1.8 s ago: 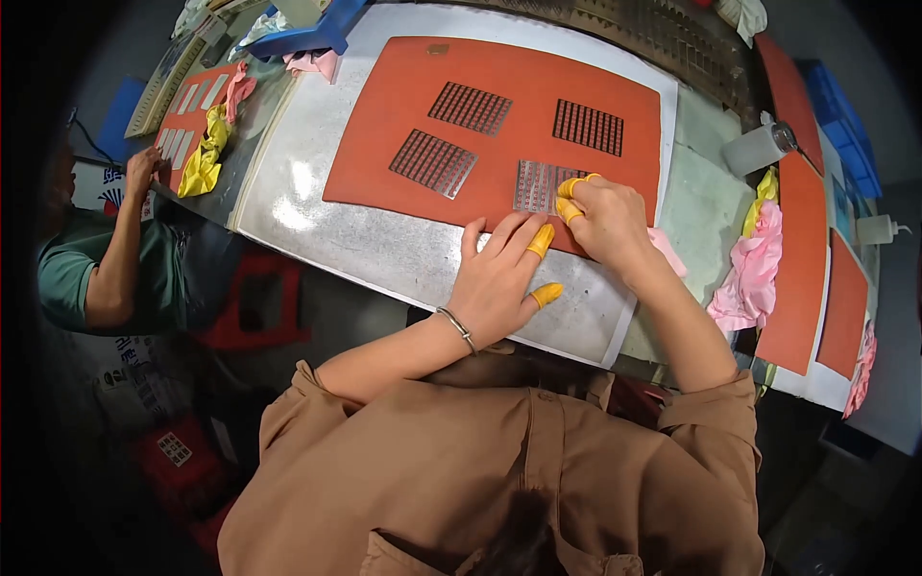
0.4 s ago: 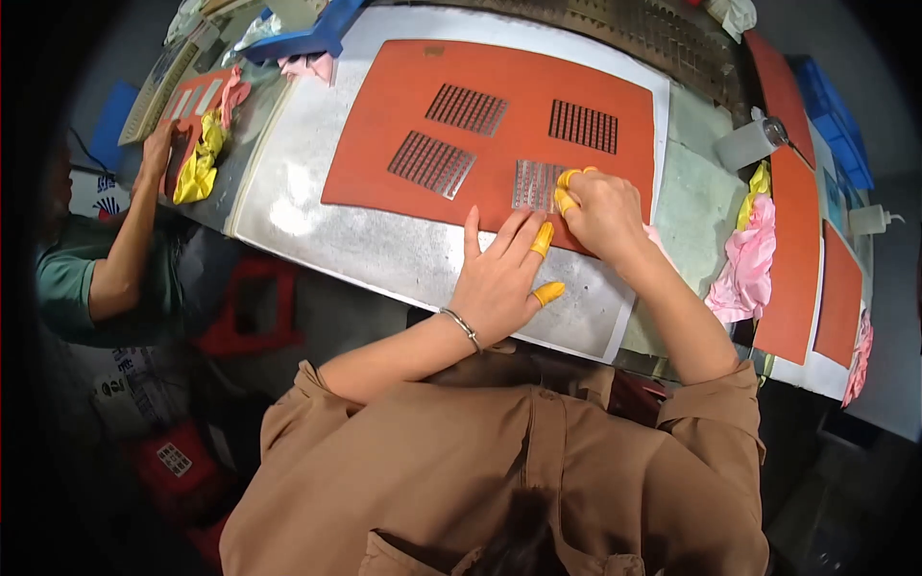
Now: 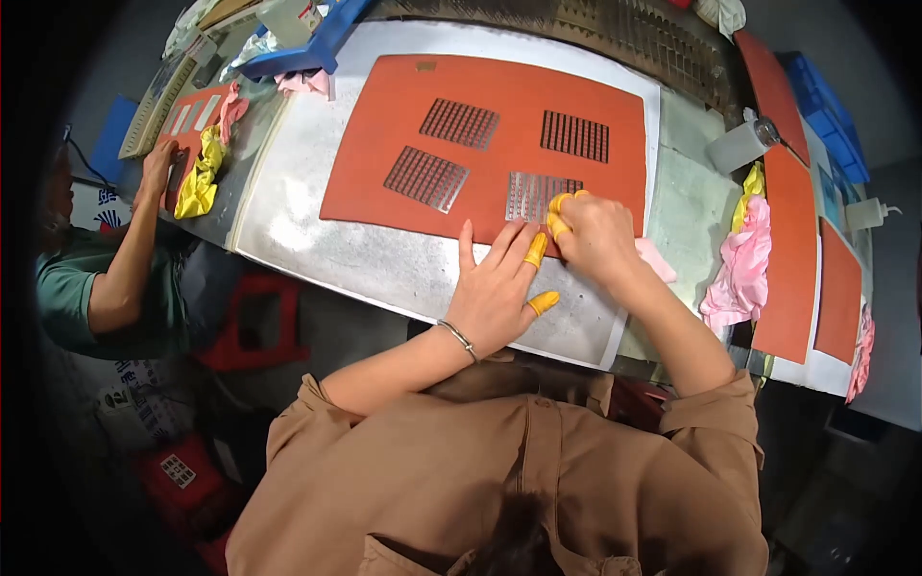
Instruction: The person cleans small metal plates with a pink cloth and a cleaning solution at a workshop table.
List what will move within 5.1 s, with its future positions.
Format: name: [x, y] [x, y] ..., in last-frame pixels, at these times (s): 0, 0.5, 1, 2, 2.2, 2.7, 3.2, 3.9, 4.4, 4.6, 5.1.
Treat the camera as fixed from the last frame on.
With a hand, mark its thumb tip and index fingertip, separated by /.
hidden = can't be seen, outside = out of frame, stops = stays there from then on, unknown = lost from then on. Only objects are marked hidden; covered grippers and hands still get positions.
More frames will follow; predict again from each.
pink wiping cloth with small grey pad: [654, 259] [653, 253] [648, 240] [655, 256] [654, 250] [798, 244] [803, 181] [625, 283] [577, 195] [653, 261] [650, 263]
left hand: [550, 294]/[533, 248] [547, 293]/[535, 244] [549, 292]/[536, 245] [546, 293]/[534, 247] [545, 290]/[533, 247] [518, 255]/[521, 181] [536, 234]/[544, 161] [520, 287]/[526, 235] [543, 301]/[532, 247] [548, 303]/[536, 250] [549, 304]/[532, 256]
right hand: [560, 224]/[562, 218] [558, 220]/[561, 217] [557, 200]/[562, 197] [562, 221]/[562, 217] [560, 213]/[562, 210] [792, 178]/[787, 173] [788, 130]/[785, 124] [565, 208]/[570, 196] [559, 198]/[563, 194] [555, 219]/[559, 210] [557, 228]/[558, 221]

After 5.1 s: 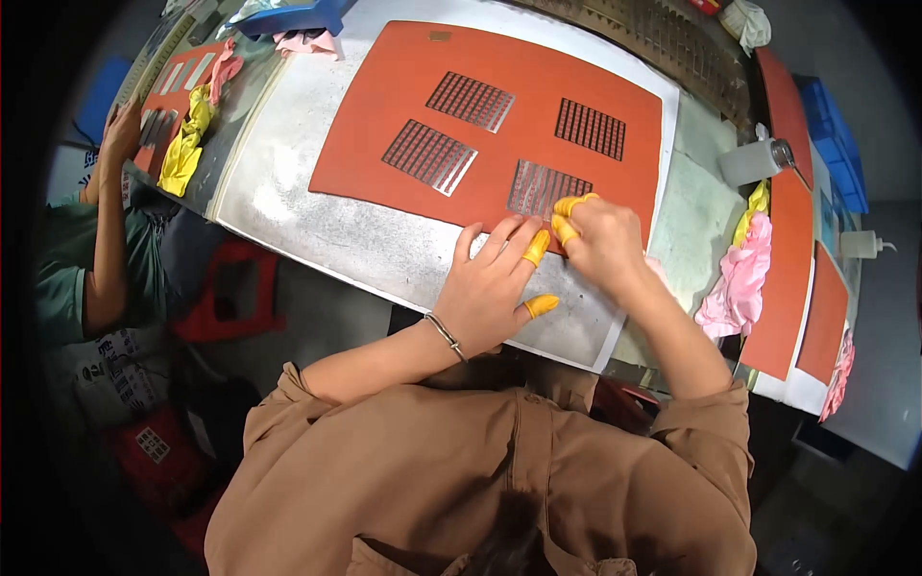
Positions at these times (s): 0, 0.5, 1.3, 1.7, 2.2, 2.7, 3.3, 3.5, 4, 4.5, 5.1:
pink wiping cloth with small grey pad: [654, 268] hidden hidden [652, 257] [710, 265] [688, 242] [662, 215] [603, 188] [658, 250] [657, 254] [649, 215]
left hand: [548, 299]/[535, 248] [549, 296]/[538, 244] [547, 294]/[537, 242] [543, 297]/[537, 241] [531, 297]/[532, 233] [524, 303]/[533, 243] [539, 304]/[544, 241] [545, 304]/[547, 241] stops
right hand: [562, 220]/[563, 213] [565, 215]/[567, 208] [566, 196]/[566, 191] [556, 222]/[558, 219] [724, 196]/[721, 185] [786, 144]/[783, 135] [633, 210]/[640, 200] [581, 185]/[586, 176] [576, 175]/[581, 173] [566, 183]/[571, 181] [576, 163]/[580, 167]

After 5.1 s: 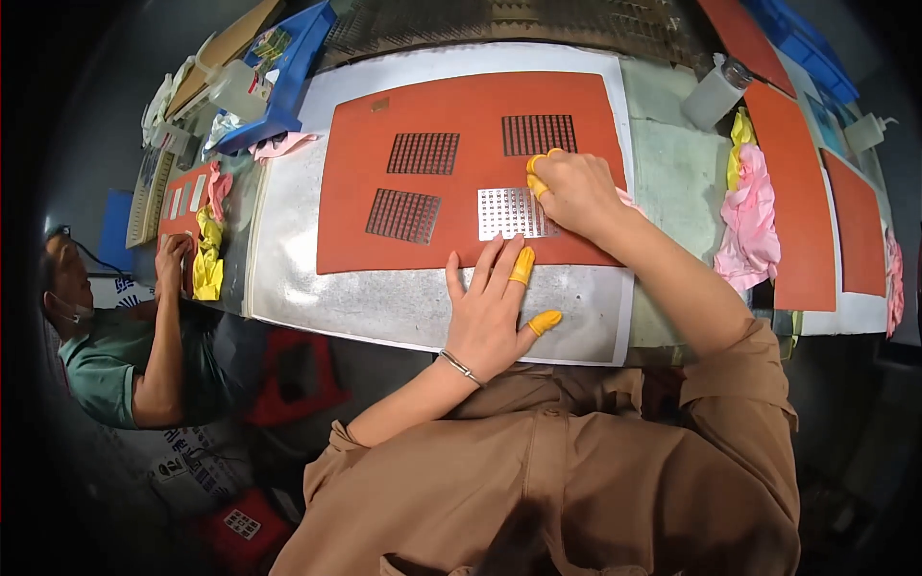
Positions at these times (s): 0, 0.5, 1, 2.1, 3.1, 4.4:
pink wiping cloth with small grey pad: [625, 199] [642, 233] [640, 227] [643, 227] [752, 185] [635, 240]
left hand: [552, 316]/[524, 255] [542, 315]/[517, 256] [549, 310]/[524, 256] [543, 304]/[521, 262] [533, 318]/[516, 264] [554, 314]/[532, 266]
right hand: [538, 178]/[543, 180] [538, 233]/[542, 228] [542, 230]/[542, 226] [539, 230]/[543, 225] [733, 128]/[728, 123] [549, 220]/[549, 213]

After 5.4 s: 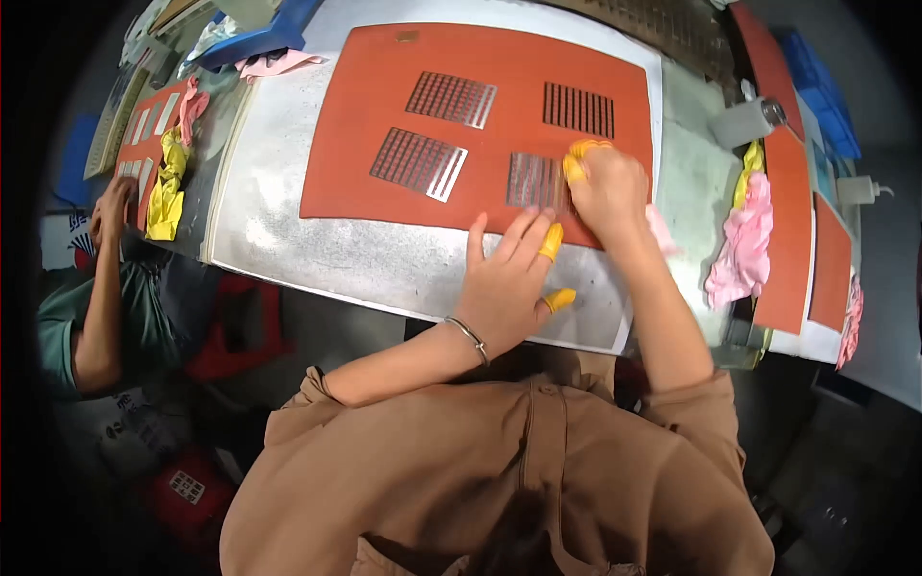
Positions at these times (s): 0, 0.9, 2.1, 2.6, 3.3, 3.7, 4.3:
pink wiping cloth with small grey pad: [660, 230] [649, 213] [614, 274] [620, 330] [689, 324] [777, 136] hidden
left hand: [562, 293]/[550, 238] [553, 291]/[547, 231] [583, 271]/[573, 221] [633, 312]/[621, 229] [666, 312]/[652, 240] [511, 224]/[510, 150] [519, 233]/[522, 172]
right hand: [570, 165]/[576, 160] [564, 171]/[564, 167] [644, 189]/[627, 180] [654, 253]/[638, 242] [709, 241]/[701, 228] [785, 125]/[783, 118] [766, 123]/[766, 115]

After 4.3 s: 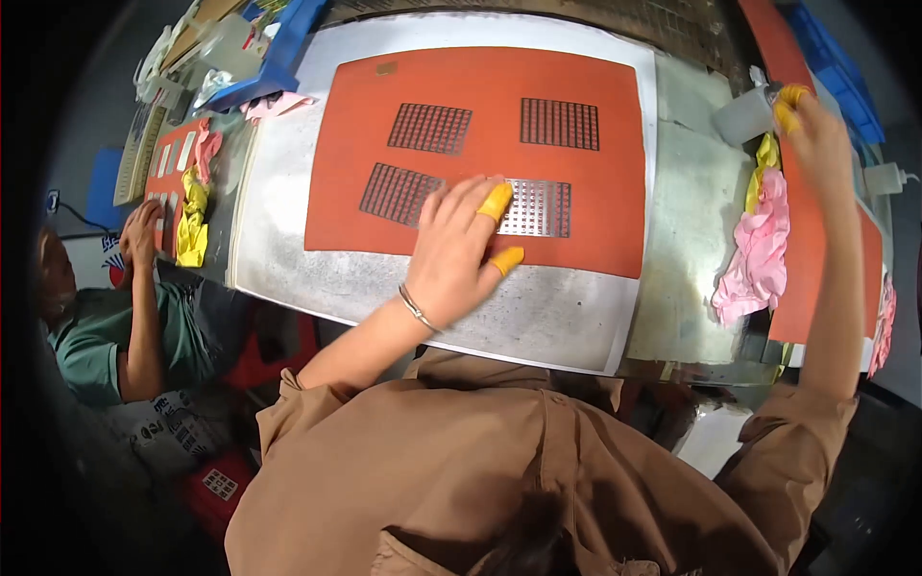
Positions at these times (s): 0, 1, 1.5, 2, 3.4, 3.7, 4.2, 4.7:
pink wiping cloth with small grey pad: hidden [661, 228] [666, 256] [658, 249] [661, 222] [661, 208] [665, 207] [669, 210]
left hand: [510, 250]/[506, 189] [535, 312]/[526, 256] [542, 312]/[530, 255] [543, 313]/[528, 258] [553, 311]/[533, 251] [553, 312]/[534, 252] [552, 310]/[536, 252] [546, 310]/[533, 257]
right hand: [780, 111]/[779, 102] [555, 187]/[558, 180] [561, 198]/[563, 194] [551, 207]/[560, 206] [564, 184]/[565, 178] [567, 172]/[574, 170] [563, 175]/[569, 170] [561, 179]/[572, 179]

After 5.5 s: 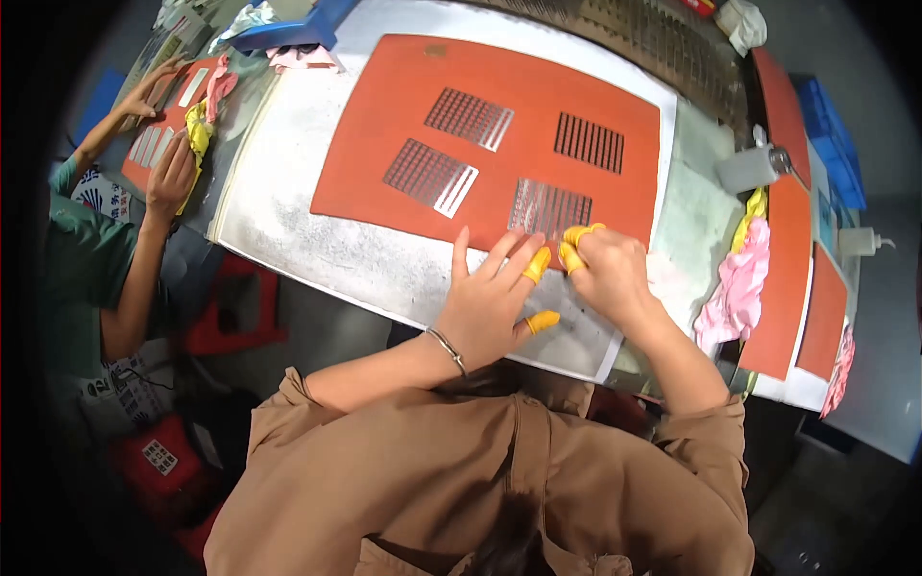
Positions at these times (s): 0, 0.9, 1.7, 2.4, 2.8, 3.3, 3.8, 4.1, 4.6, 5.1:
pink wiping cloth with small grey pad: hidden [654, 287] [655, 278] [656, 283] [650, 301] [655, 290] [653, 273] [700, 280] [722, 242] [740, 207]
left hand: [546, 318]/[540, 263] [559, 314]/[551, 259] [547, 313]/[546, 256] [551, 308]/[543, 260] [548, 313]/[541, 267] [551, 317]/[545, 266] [554, 310]/[546, 259] [542, 306]/[546, 252] [521, 310]/[523, 259] [538, 305]/[542, 254]
right hand: [569, 251]/[572, 243] [570, 214]/[576, 215] [559, 234]/[560, 229] [569, 228]/[572, 226] [571, 239]/[573, 235] [575, 227]/[577, 226] [574, 216]/[579, 218] [713, 216]/[713, 208] [779, 160]/[776, 152] [715, 201]/[711, 191]

